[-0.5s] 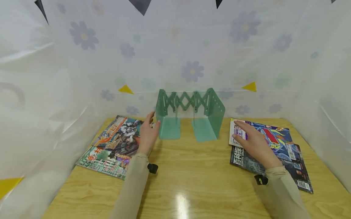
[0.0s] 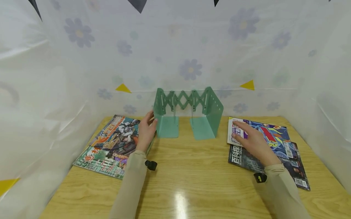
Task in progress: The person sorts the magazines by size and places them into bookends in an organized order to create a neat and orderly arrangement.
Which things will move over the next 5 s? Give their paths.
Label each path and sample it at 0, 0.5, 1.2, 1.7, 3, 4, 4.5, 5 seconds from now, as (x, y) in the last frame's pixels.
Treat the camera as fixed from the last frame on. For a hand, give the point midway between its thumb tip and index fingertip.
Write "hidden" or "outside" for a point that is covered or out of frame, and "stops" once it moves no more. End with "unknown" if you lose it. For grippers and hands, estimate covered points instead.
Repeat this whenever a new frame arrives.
right hand: (235, 129) (237, 131) (242, 138) (247, 143) (251, 146) (250, 145) (253, 144) (256, 143)

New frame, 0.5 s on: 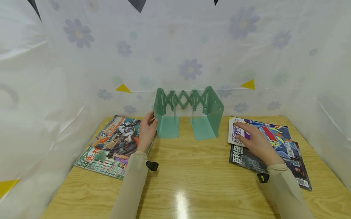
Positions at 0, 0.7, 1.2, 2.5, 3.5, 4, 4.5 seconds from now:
right hand: (237, 131) (242, 137) (248, 142) (252, 146) (251, 145) (254, 144) (257, 143)

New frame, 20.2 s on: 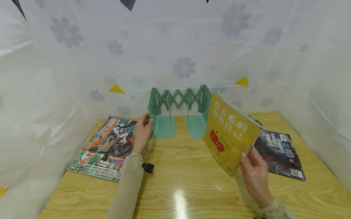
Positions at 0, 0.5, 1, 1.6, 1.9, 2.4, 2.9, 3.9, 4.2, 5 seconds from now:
blue magazine with yellow back cover: (230, 133) (227, 131) (223, 127) (219, 125) (217, 123) (215, 122) (213, 120) (208, 117) (207, 116) (203, 114)
right hand: (245, 145) (242, 142) (239, 138) (233, 136) (231, 133) (229, 131) (226, 129) (220, 124) (218, 123) (213, 121)

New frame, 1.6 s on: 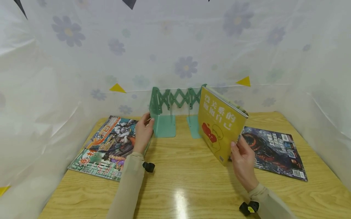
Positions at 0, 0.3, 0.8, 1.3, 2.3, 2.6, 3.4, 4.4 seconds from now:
blue magazine with yellow back cover: (220, 125) (219, 123) (216, 122) (214, 120) (209, 117) (208, 116) (204, 114) (202, 112)
right hand: (234, 136) (232, 133) (230, 131) (227, 129) (221, 124) (219, 123) (214, 121) (210, 117)

